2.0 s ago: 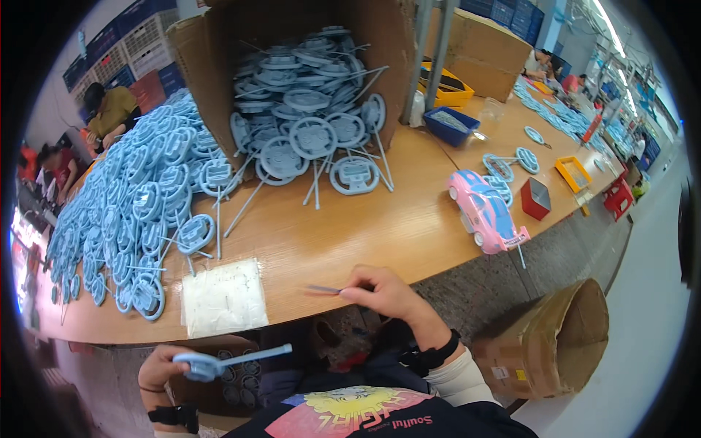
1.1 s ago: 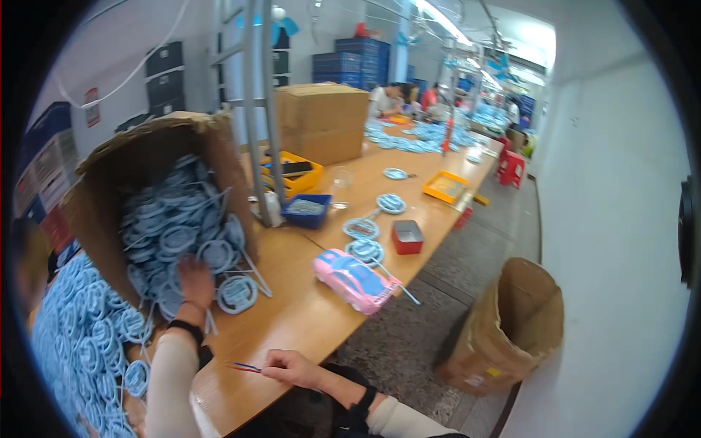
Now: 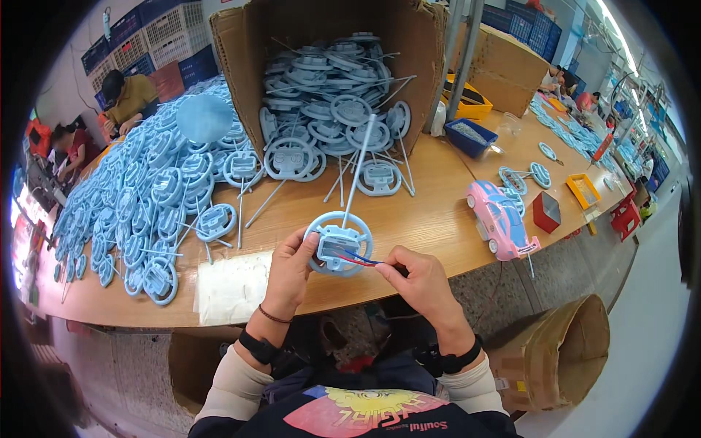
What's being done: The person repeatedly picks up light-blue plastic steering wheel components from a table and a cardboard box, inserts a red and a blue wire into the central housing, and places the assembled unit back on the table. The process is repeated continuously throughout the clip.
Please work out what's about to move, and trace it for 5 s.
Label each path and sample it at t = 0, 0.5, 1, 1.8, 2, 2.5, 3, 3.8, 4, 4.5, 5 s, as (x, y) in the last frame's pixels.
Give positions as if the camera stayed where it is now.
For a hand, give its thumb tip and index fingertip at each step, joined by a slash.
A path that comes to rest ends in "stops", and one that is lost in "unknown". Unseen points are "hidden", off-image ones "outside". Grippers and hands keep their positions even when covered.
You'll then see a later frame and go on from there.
red and blue wire lead: (359, 260) (357, 262) (303, 290) (272, 348) (284, 357) (310, 347) (350, 304) (382, 246) (353, 261) (345, 268) (341, 273)
light-blue steering wheel: (338, 244) (347, 247) (294, 276) (223, 345) (212, 392) (227, 393) hidden hidden hidden hidden hidden
light-blue steering wheel: (379, 177) (379, 177) (379, 177) (379, 177) (379, 177) (379, 177) (379, 177) (363, 267) (344, 258) (334, 258) (329, 262)
left hand: (314, 236)/(321, 230) (312, 240)/(324, 235) (263, 272)/(287, 264) (204, 342)/(219, 329) (201, 390)/(209, 383) (228, 383)/(221, 380) (342, 219)/(336, 212) (351, 271)/(344, 239) (317, 250)/(329, 248) (308, 244)/(318, 243) (303, 249)/(322, 251)
right hand: (380, 269)/(392, 270) (372, 271)/(381, 270) (327, 297)/(337, 292) (294, 349)/(303, 342) (307, 359)/(315, 352) (332, 352)/(339, 346) (368, 314)/(370, 312) (392, 262)/(391, 264) (374, 269)/(376, 271) (367, 270)/(379, 269) (365, 275)/(375, 272)

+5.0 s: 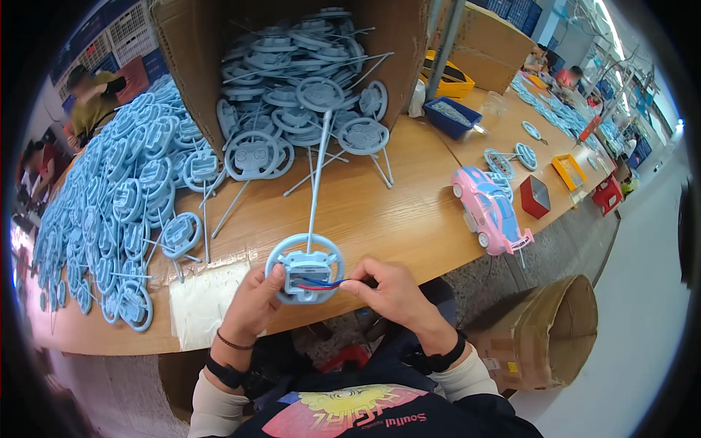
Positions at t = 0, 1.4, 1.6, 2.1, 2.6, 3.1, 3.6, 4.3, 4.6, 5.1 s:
red and blue wire lead: (320, 285) (334, 271) (325, 270) (309, 278) (313, 287) (316, 297) (322, 282) (324, 290) (329, 278) (326, 289)
light-blue steering wheel: (253, 155) (258, 155) (257, 223) (296, 263) (300, 270) (195, 387) hidden hidden hidden hidden
light-blue steering wheel: hidden hidden hidden hidden hidden hidden hidden (305, 130) (280, 152) (289, 183)
left hand: (275, 263)/(297, 260) (266, 154)/(253, 151) (242, 209)/(247, 215) (266, 257)/(279, 249) (268, 263)/(293, 258) (183, 385)/(190, 377) (209, 236)/(213, 213) (261, 138)/(251, 120) (287, 168)/(275, 144) (244, 113)/(247, 110)
right hand: (347, 285)/(358, 279) (353, 281)/(360, 280) (344, 280)/(353, 281) (333, 281)/(347, 278) (338, 292)/(349, 285) (335, 301)/(342, 298) (345, 289)/(352, 288) (345, 296)/(347, 294) (347, 290)/(350, 287) (345, 296)/(348, 293)

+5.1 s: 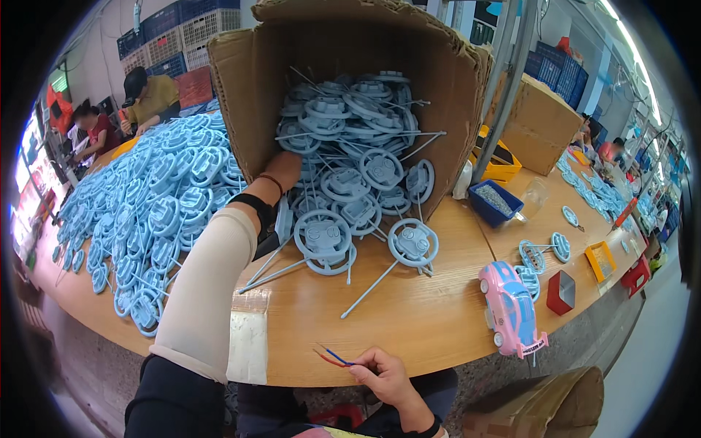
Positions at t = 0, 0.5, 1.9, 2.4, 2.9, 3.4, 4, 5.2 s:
red and blue wire lead: (334, 358) (335, 360) (304, 351) (302, 365) (309, 370) (300, 380) (396, 312) (295, 399)
light-blue steering wheel: hidden hidden (257, 356) (276, 345) (297, 352) (291, 362) (158, 419) hidden
light-blue steering wheel: (413, 242) (413, 242) (413, 242) (413, 242) (413, 242) (413, 242) (389, 316) (252, 398)
left hand: (293, 164)/(297, 161) (309, 172)/(308, 159) (228, 355)/(239, 347) (248, 343)/(258, 334) (267, 347)/(279, 338) (259, 353)/(291, 348) (148, 404)/(148, 391) (253, 383)/(264, 371)
right hand: (351, 370)/(355, 367) (353, 371)/(355, 368) (311, 369)/(312, 358) (321, 374)/(332, 370) (327, 378)/(338, 375) (323, 390)/(334, 385) (395, 331)/(406, 321) (316, 409)/(326, 403)

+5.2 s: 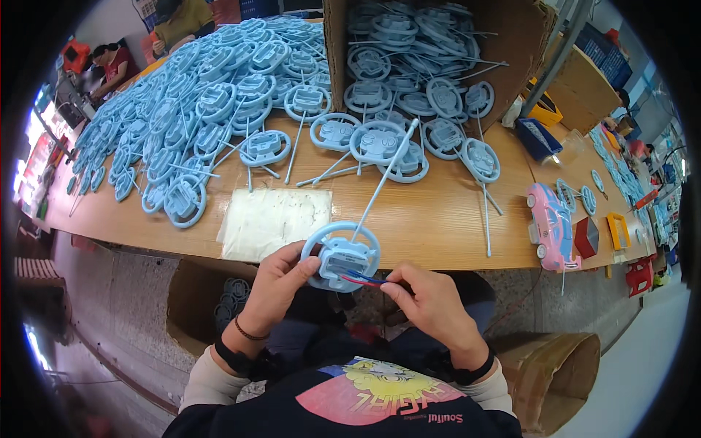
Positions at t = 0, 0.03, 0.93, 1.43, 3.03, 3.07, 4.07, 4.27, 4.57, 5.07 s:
red and blue wire lead: (363, 279) (364, 278) (383, 275) (396, 274) (381, 277) (382, 278) (394, 233) (408, 235) (421, 254) (391, 236)
light-blue steering wheel: (341, 256) (342, 256) (372, 254) (386, 252) (367, 256) (367, 257) (208, 327) hidden hidden hidden
light-blue steering wheel: (379, 142) (379, 142) (379, 142) (379, 142) (379, 142) (379, 142) (379, 142) (379, 142) (374, 147) (372, 216)
left hand: (315, 261)/(325, 250) (316, 259)/(325, 247) (338, 251)/(351, 239) (355, 242)/(378, 241) (332, 251)/(347, 239) (333, 251)/(348, 239) (206, 312)/(203, 292) (362, 206)/(349, 165) (403, 158)/(386, 137) (347, 203)/(357, 197)
right hand: (386, 290)/(395, 283) (388, 288)/(398, 282) (406, 286)/(417, 283) (416, 284)/(426, 279) (400, 289)/(409, 282) (401, 289)/(410, 282) (411, 247)/(416, 247) (423, 255)/(428, 253) (434, 270)/(438, 268) (414, 253)/(423, 250)

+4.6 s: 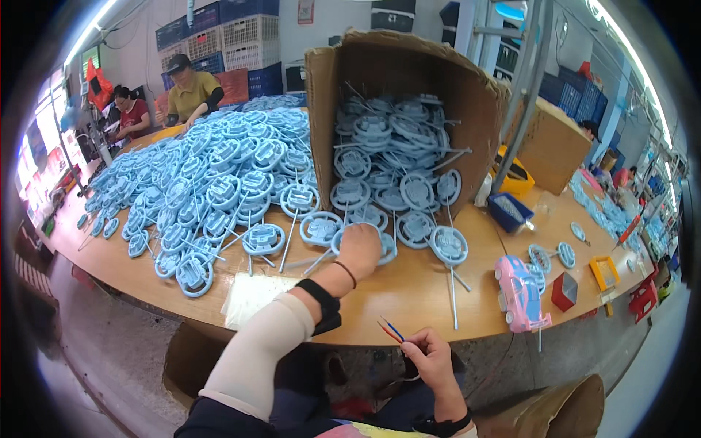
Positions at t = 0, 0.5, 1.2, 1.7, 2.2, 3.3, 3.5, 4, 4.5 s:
red and blue wire lead: (392, 331) (363, 317) (362, 334) (344, 347) (368, 316) (351, 327) (353, 328) (351, 326) (344, 338)
light-blue steering wheel: (357, 241) (349, 301) (351, 317) (209, 367) hidden hidden hidden hidden hidden
light-blue steering wheel: (321, 228) (321, 228) (321, 228) (321, 228) (322, 227) (338, 307) (339, 309) (345, 311) (334, 324)
left hand: (381, 250)/(366, 232) (328, 290)/(337, 285) (326, 307)/(347, 308) (199, 360)/(207, 353) (327, 240)/(323, 219) (313, 297)/(322, 293) (314, 298)/(323, 296) (322, 299)/(331, 298) (311, 311)/(334, 313)
right hand: (403, 344)/(407, 342) (383, 330)/(391, 328) (377, 345)/(386, 341) (360, 354)/(365, 352) (382, 331)/(387, 330) (371, 336)/(381, 334) (373, 337)/(383, 336) (372, 335)/(381, 334) (363, 346)/(370, 342)

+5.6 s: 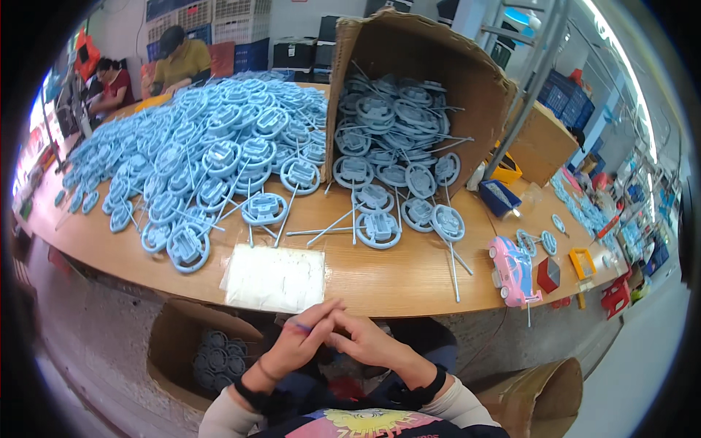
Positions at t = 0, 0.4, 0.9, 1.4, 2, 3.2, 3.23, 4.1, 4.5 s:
red and blue wire lead: (303, 327) (324, 288) (333, 294) (335, 293) (322, 293) (368, 293) (370, 291) (366, 296) (437, 315)
light-blue steering wheel: (421, 181) (421, 181) (421, 178) (421, 174) (431, 194) (453, 293) (479, 289) (557, 265) (557, 265)
left hand: (330, 327)/(333, 300) (337, 284)/(351, 276) (334, 288)/(350, 287) (335, 290)/(353, 283) (333, 286)/(346, 284) (394, 295)/(398, 293) (393, 292)/(398, 292) (381, 287)/(386, 290) (459, 324)/(465, 294)
right hand: (326, 339)/(323, 329) (395, 214)/(398, 204) (387, 202)/(403, 184) (414, 178)/(428, 148) (410, 205)/(443, 176) (479, 303)/(486, 290) (502, 301)/(510, 289) (574, 287)/(574, 285) (429, 342)/(427, 326)

